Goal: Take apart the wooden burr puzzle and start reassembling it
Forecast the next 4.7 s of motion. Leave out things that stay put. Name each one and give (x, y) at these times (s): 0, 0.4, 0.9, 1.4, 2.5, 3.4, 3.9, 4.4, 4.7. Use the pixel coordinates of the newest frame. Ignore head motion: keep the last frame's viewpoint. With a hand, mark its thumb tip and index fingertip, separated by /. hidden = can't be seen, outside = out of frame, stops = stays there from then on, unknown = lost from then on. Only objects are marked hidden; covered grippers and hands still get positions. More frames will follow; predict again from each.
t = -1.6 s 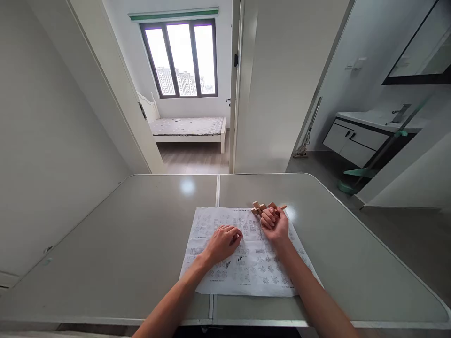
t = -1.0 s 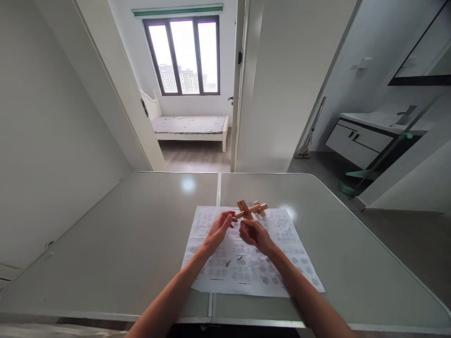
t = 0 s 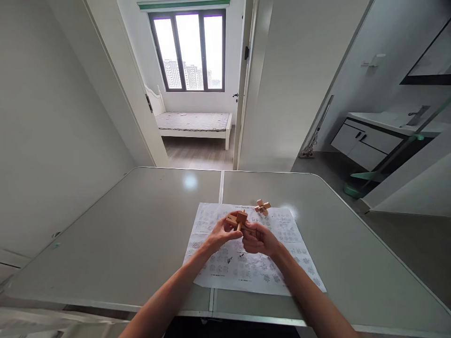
notched wooden puzzle slat: (237, 221) (238, 220) (235, 216) (234, 216) (238, 212) (224, 206) (221, 209) (208, 206) (204, 207)
notched wooden puzzle slat: (240, 224) (240, 223) (236, 219) (235, 218) (234, 208) (244, 204) (234, 217) stops
slotted wooden puzzle slat: (241, 222) (241, 221) (237, 217) (238, 217) (241, 212) (250, 206) (241, 217) stops
left hand: (241, 235)/(244, 215) (241, 235)/(243, 213) (240, 230)/(238, 210) (241, 231)/(238, 209) (239, 219)/(233, 218) (222, 206)/(223, 205) (218, 210)/(222, 207) (206, 208)/(210, 204) (202, 207)/(205, 204)
right hand: (247, 224)/(255, 240) (246, 223)/(256, 238) (244, 218)/(254, 234) (246, 217)/(252, 234) (246, 212)/(247, 228) (251, 209)/(252, 215) (246, 214)/(251, 227) (244, 217)/(238, 215) (243, 218)/(238, 216)

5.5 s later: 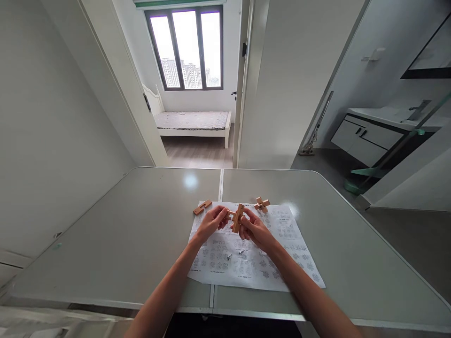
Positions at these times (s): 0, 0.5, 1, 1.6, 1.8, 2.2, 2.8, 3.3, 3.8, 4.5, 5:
notched wooden puzzle slat: (233, 217) (233, 217) (234, 216) (233, 215) (226, 208) (225, 209) (230, 216) (231, 215) (231, 212) (218, 209) (210, 207)
slotted wooden puzzle slat: (238, 218) (240, 218) (244, 217) (244, 216) (254, 212) (243, 216) (237, 221) (238, 222) (236, 219) (220, 208) (218, 208)
left hand: (228, 209)/(231, 217) (228, 209)/(230, 218) (229, 210)/(229, 218) (228, 208)/(229, 216) (221, 204)/(223, 211) (223, 207)/(220, 210) (227, 217)/(225, 218) (231, 219)/(230, 216) (233, 223)/(233, 218) (219, 215)/(221, 209) (229, 219)/(232, 219)
right hand: (242, 217)/(236, 213) (243, 217)/(236, 212) (245, 213)/(240, 213) (246, 212)/(240, 213) (255, 207)/(248, 208) (242, 212)/(244, 216) (239, 217)/(240, 211) (241, 218)/(240, 213) (243, 217)/(241, 211) (243, 216)/(242, 213) (248, 212)/(256, 204)

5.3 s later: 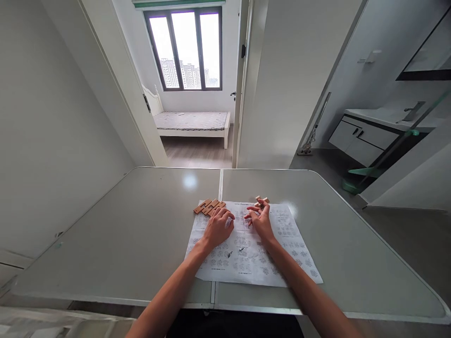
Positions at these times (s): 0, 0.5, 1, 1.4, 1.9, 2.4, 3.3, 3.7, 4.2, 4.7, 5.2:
small wooden cross burr puzzle: (261, 203) (251, 203) (236, 214) (232, 210) (233, 213) (233, 214) (235, 212) (235, 212) (235, 212) (236, 213) (237, 215)
right hand: (249, 211)/(258, 202) (249, 213)/(251, 207) (244, 227)/(246, 219) (243, 218)/(238, 209) (237, 220)/(232, 224) (236, 222)/(233, 225) (236, 217)/(236, 217) (235, 218)/(236, 217) (237, 216)/(237, 216) (245, 209)/(230, 211) (243, 211)/(233, 214)

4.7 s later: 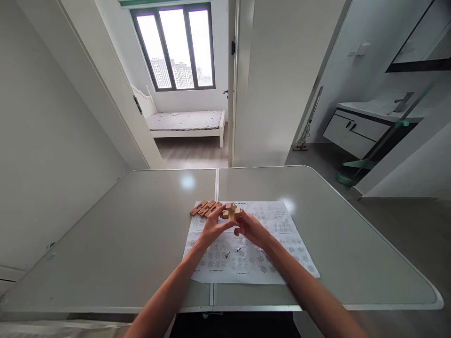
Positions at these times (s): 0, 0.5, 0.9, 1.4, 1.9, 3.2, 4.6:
left hand: (236, 221)/(234, 206) (232, 216)/(232, 204) (229, 211)/(228, 210) (237, 223)/(231, 204) (240, 227)/(233, 206) (235, 221)/(233, 204) (233, 217)/(231, 203)

